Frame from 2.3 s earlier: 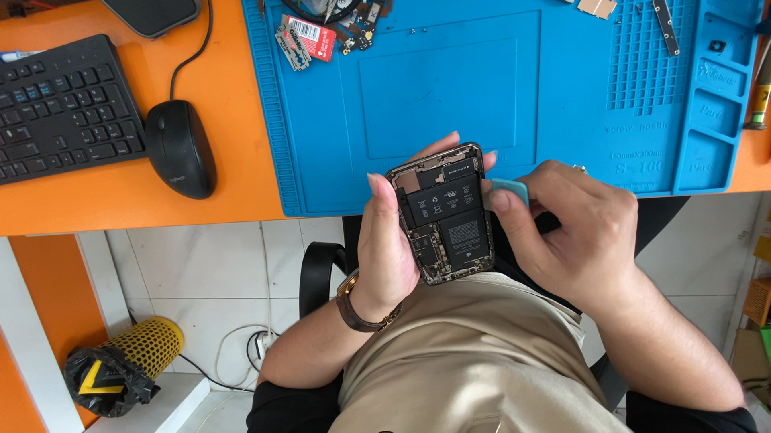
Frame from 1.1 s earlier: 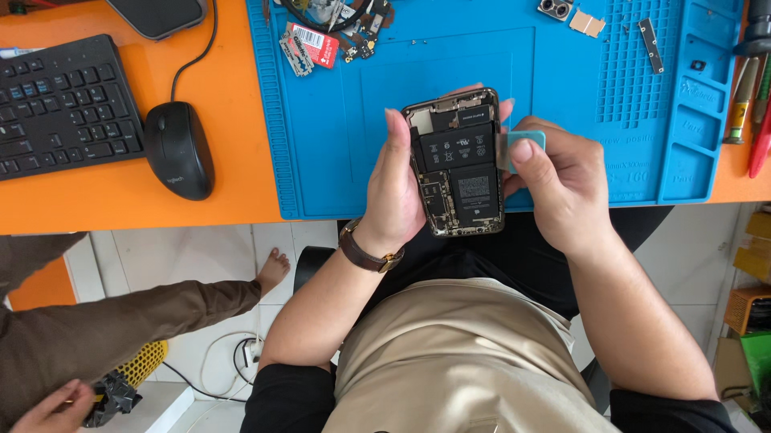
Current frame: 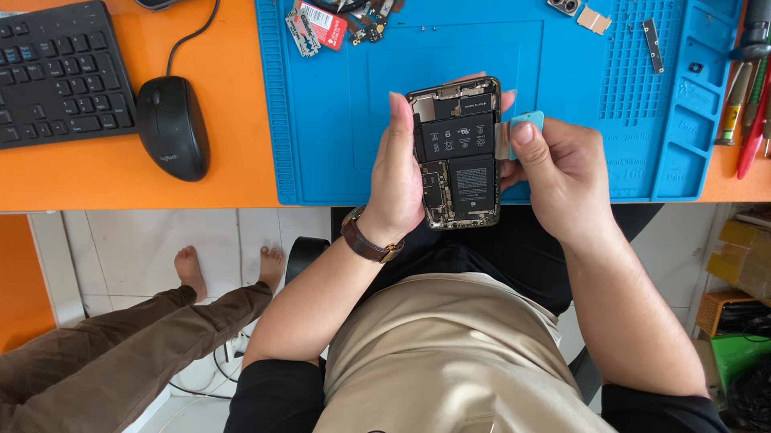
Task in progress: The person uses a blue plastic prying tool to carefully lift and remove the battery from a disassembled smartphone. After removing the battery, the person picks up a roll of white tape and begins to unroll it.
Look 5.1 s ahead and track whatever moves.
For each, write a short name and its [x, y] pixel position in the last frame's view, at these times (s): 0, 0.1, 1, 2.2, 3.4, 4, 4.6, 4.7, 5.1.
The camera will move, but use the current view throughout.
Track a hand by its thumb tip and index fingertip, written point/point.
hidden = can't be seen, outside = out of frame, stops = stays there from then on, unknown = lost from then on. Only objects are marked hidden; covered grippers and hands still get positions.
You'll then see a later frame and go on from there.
disassembled smartphone: [454, 154] [454, 154] [453, 150] [432, 138] [425, 132] [425, 132] [437, 127] [431, 131] [423, 136]
black L-shaped phone battery: [464, 156] [464, 156] [462, 151] [440, 140] [436, 134] [437, 134] [444, 127] [439, 133] [432, 136]
left hand: [399, 119]/[419, 88] [397, 118]/[434, 89] [395, 106]/[481, 82] [347, 109]/[436, 63] [338, 118]/[418, 58] [339, 118]/[418, 58] [344, 112]/[422, 59] [341, 115]/[413, 64] [341, 115]/[418, 64]
right hand: [518, 125]/[496, 164] [519, 126]/[498, 165] [517, 144]/[519, 166] unknown

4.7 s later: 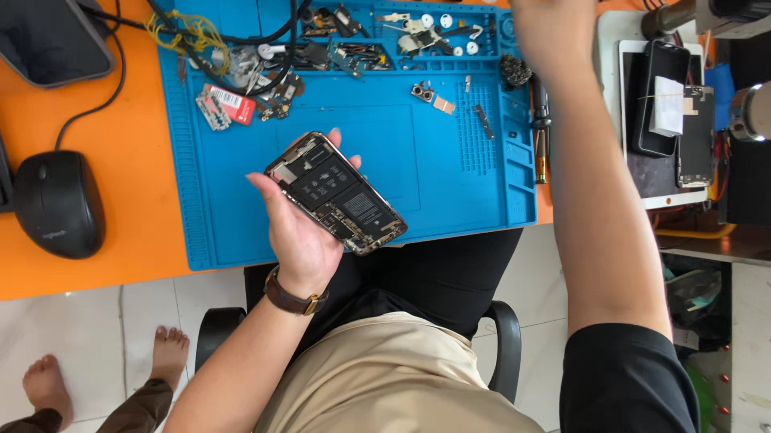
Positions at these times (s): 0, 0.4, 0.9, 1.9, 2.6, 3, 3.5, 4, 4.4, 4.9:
light blue prying tool: hidden hidden [431, 173] [378, 177] [370, 176] [372, 177] [388, 174] stops
left hand: [254, 184]/[315, 140] [254, 184]/[319, 141] [256, 186]/[320, 132] [259, 190]/[324, 135] [261, 192]/[322, 136] [273, 191]/[332, 146] [270, 191]/[334, 151] [279, 187]/[336, 157] stops
right hand: outside/[525, 2] [496, 109]/[481, 80] [427, 180]/[434, 173] [372, 176]/[380, 176] [366, 178]/[370, 177] [366, 180]/[373, 177] [380, 182]/[396, 180] [386, 179]/[389, 194] [381, 176]/[384, 194] [380, 177]/[382, 193]

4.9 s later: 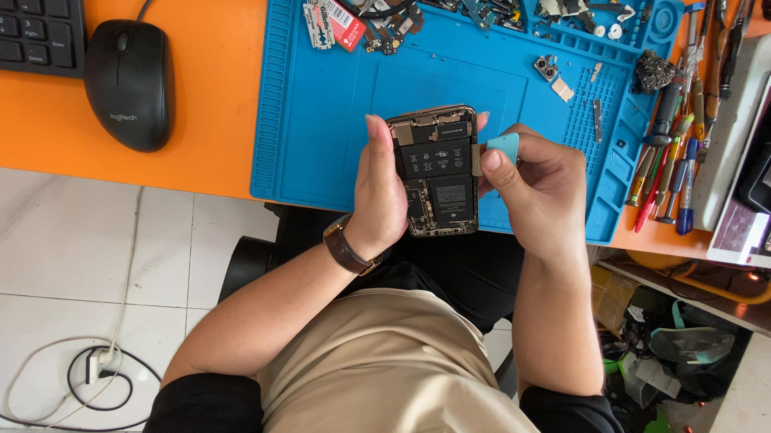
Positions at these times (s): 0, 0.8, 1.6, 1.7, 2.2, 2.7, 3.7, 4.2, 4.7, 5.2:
light blue prying tool: [498, 150] [500, 149] [498, 141] [498, 140] [500, 138] [497, 144] [493, 163] [487, 165] [488, 156] [497, 151]
left hand: [376, 128]/[435, 110] [381, 128]/[433, 107] [384, 123]/[430, 101] [384, 121]/[430, 100] [384, 124]/[426, 100] [385, 123]/[425, 99] [387, 122]/[418, 97] [386, 122]/[415, 95] [389, 121]/[414, 93] [392, 118]/[413, 90]
right hand: [486, 153]/[476, 170] [491, 146]/[504, 153] [491, 142]/[483, 149] [490, 141]/[479, 148] [487, 142]/[482, 153] [515, 140]/[495, 163] [485, 168]/[502, 201] [471, 180]/[487, 194] [469, 172]/[479, 186] [480, 167]/[481, 180]

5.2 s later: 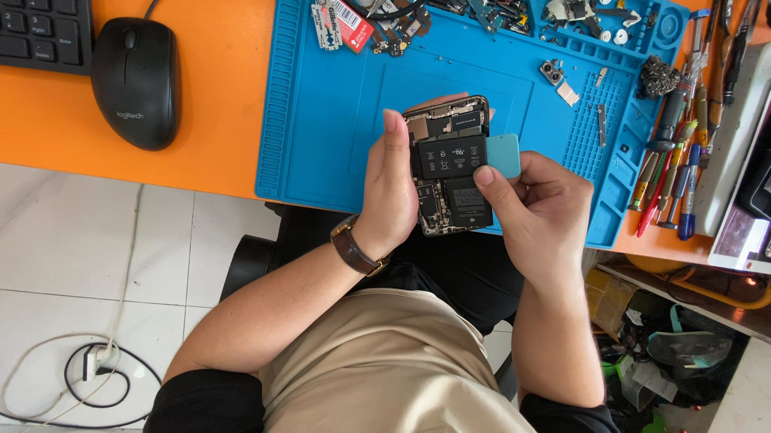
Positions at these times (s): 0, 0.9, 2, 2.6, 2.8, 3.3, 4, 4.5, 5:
disassembled smartphone: [447, 166] [445, 164] [348, 125] [345, 111] [342, 111] [346, 144] stops
black L-shaped phone battery: [460, 174] [485, 189] [550, 196] [570, 194] [542, 183] [507, 159] [481, 185] [466, 182] [473, 172]
light blue prying tool: [502, 155] [527, 167] [598, 163] [628, 164] [606, 162] [555, 159] [521, 162] [500, 162] [614, 130]
left hand: [399, 120]/[419, 92] [396, 119]/[411, 90] [254, 122]/[286, 55] [247, 125]/[267, 57] [255, 116]/[285, 71] [190, 173]/[248, 133] [371, 241]/[347, 175] [496, 211]/[506, 130] [493, 188]/[496, 154]
right hand: [485, 171]/[486, 184] [512, 186]/[512, 191] [603, 193]/[586, 211] [630, 197]/[598, 183] [598, 186]/[585, 173] [549, 176]/[573, 202] [517, 189]/[547, 207] [502, 187]/[514, 195] [648, 152]/[599, 147]

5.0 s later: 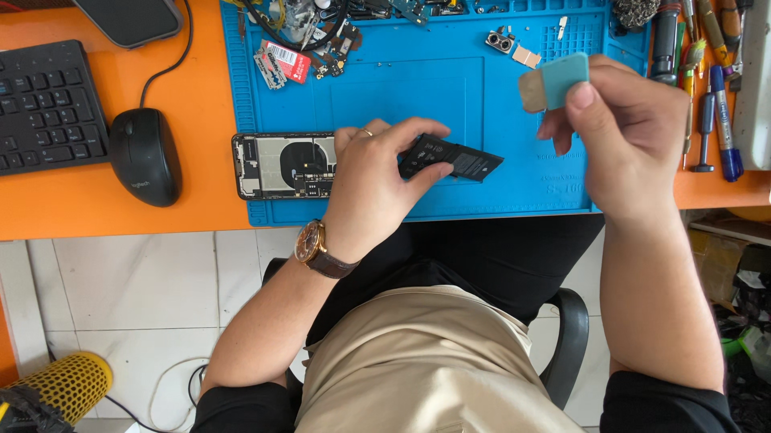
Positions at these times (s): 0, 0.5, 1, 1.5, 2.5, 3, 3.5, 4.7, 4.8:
black L-shaped phone battery: [448, 159] [444, 128] [439, 133] [444, 144] stops
light blue prying tool: [557, 83] [562, 144] [510, 157] [530, 160] [582, 173] stops
left hand: [455, 172]/[449, 138] [448, 146]/[434, 111] [434, 136]/[422, 115] [401, 135]/[407, 93] [296, 188]/[255, 138] [294, 183]/[261, 137] [258, 212]/[237, 172] [425, 301]/[405, 312] [413, 300]/[394, 317]
right hand: [574, 101]/[543, 106] [507, 141]/[522, 138] [468, 162]/[477, 115] [484, 161]/[494, 111] unknown

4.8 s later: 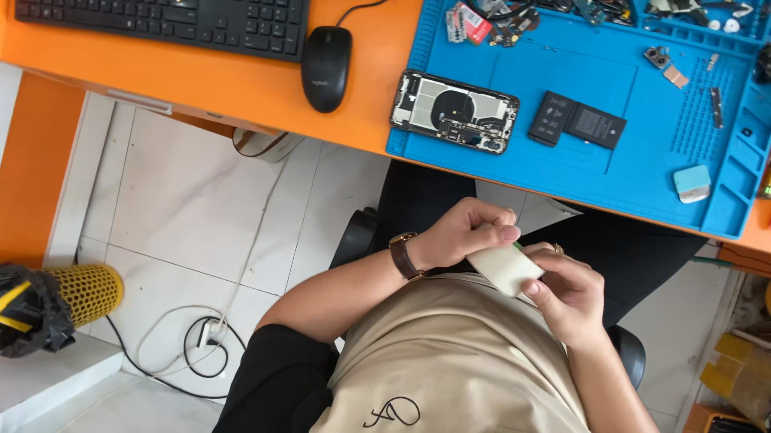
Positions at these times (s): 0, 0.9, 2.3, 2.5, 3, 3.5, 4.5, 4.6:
roll of white tape: [505, 266] [557, 242] [595, 198] [583, 209] [636, 202] [680, 202] [661, 203] [659, 204]
left hand: [517, 238]/[488, 255] [567, 237]/[529, 239] [578, 169]/[544, 195] [575, 173]/[547, 199] [604, 254]/[614, 243] [638, 293]/[659, 224] [662, 263]/[643, 223] [660, 267]/[644, 225]
right hand: [528, 290]/[523, 276] [595, 250]/[560, 238] [634, 250]/[622, 199] [593, 265]/[597, 197] [661, 264]/[688, 249] [659, 247]/[693, 177] [644, 264]/[698, 179] [656, 262]/[685, 183]

